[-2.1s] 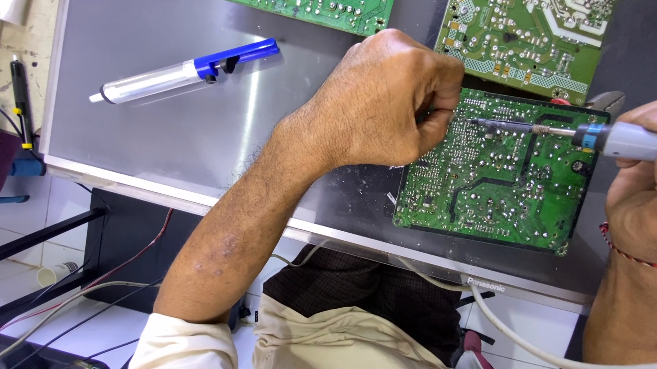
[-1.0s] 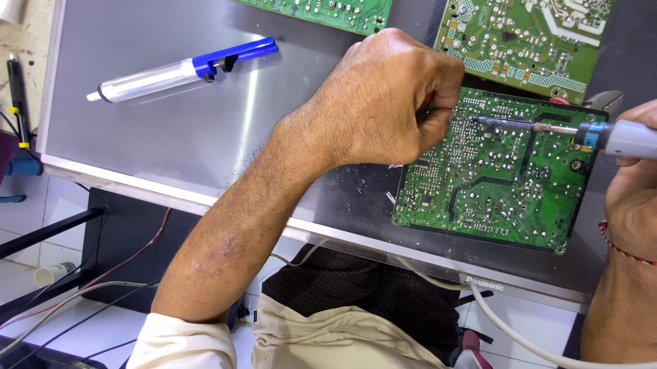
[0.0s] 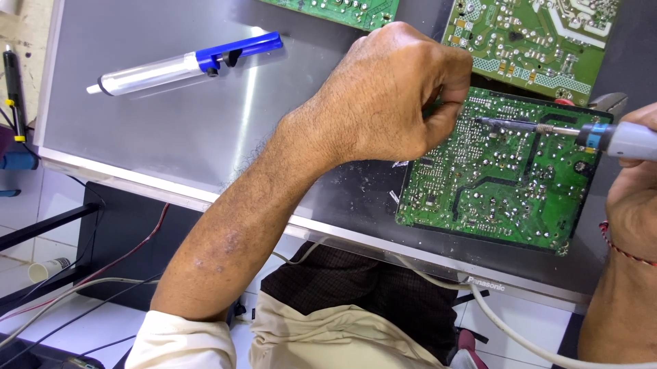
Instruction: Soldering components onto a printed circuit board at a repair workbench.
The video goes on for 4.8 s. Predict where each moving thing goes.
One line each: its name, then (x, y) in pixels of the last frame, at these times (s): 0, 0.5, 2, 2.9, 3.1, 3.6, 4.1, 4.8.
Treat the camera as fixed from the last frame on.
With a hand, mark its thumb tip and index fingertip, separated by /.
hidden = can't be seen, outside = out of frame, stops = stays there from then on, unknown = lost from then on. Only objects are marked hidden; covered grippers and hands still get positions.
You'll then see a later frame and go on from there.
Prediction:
grey-handled soldering iron: (588, 135) (591, 134) (587, 135) (612, 132) (651, 115) outside (632, 86) (609, 85)
short piece of solder wire: (455, 103) (456, 105) (456, 111) hidden hidden hidden (395, 243) (406, 242)
left hand: (430, 103)/(434, 115) (433, 105)/(437, 116) (427, 111)/(436, 123) (441, 84)/(450, 97) (463, 39)/(461, 56) (314, 132)/(314, 126) (385, 251)/(388, 232) (396, 210)/(394, 197)
right hand: outside/(636, 130) outside/(635, 131) outside/(644, 127) outside/(649, 140) outside outside outside/(643, 113) outside/(655, 70)

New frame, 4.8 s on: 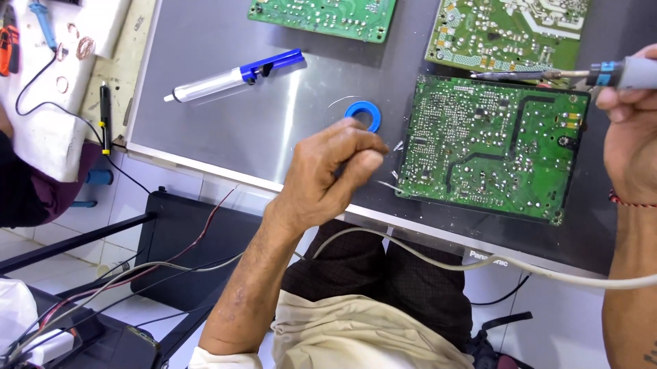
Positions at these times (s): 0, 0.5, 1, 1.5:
grey-handled soldering iron: (597, 74) (607, 73) (605, 91) (592, 122)
short piece of solder wire: (388, 186) (394, 167) (400, 99) (399, 117)
left hand: (376, 155)/(381, 155) (374, 175)/(385, 155) (388, 102)/(383, 114) (390, 118)/(385, 125)
right hand: outside/(642, 58) outside/(631, 97) (641, 115)/(614, 117) (647, 119)/(621, 132)

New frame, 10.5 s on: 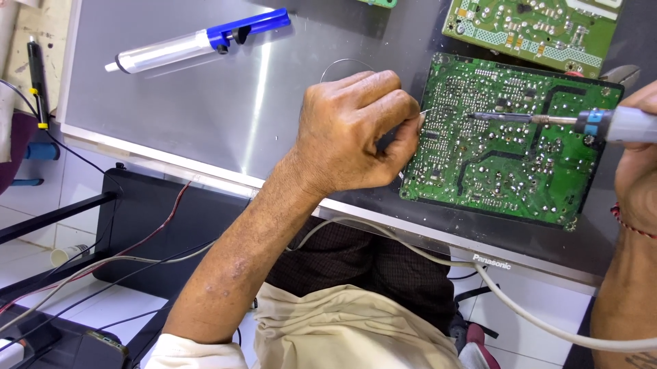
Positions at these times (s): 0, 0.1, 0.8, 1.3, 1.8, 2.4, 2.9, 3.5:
grey-handled soldering iron: (585, 122) (581, 121) (573, 119) (574, 119) (574, 119) (576, 120) (576, 120) (548, 122)
short piece of solder wire: (426, 112) (427, 114) (430, 116) (430, 117) (429, 116) (429, 112) (427, 106) (397, 115)
left hand: (405, 109)/(397, 127) (404, 113)/(400, 128) (403, 112)/(399, 130) (407, 114)/(397, 131) (406, 114)/(398, 132) (404, 111)/(400, 127) (408, 110)/(399, 125) (373, 133)/(368, 131)
right hand: outside/(636, 112) outside/(633, 106) (647, 120)/(627, 105) (650, 121)/(627, 108) (649, 118)/(626, 107) (650, 118)/(627, 107) (656, 118)/(626, 111) (623, 127)/(606, 110)

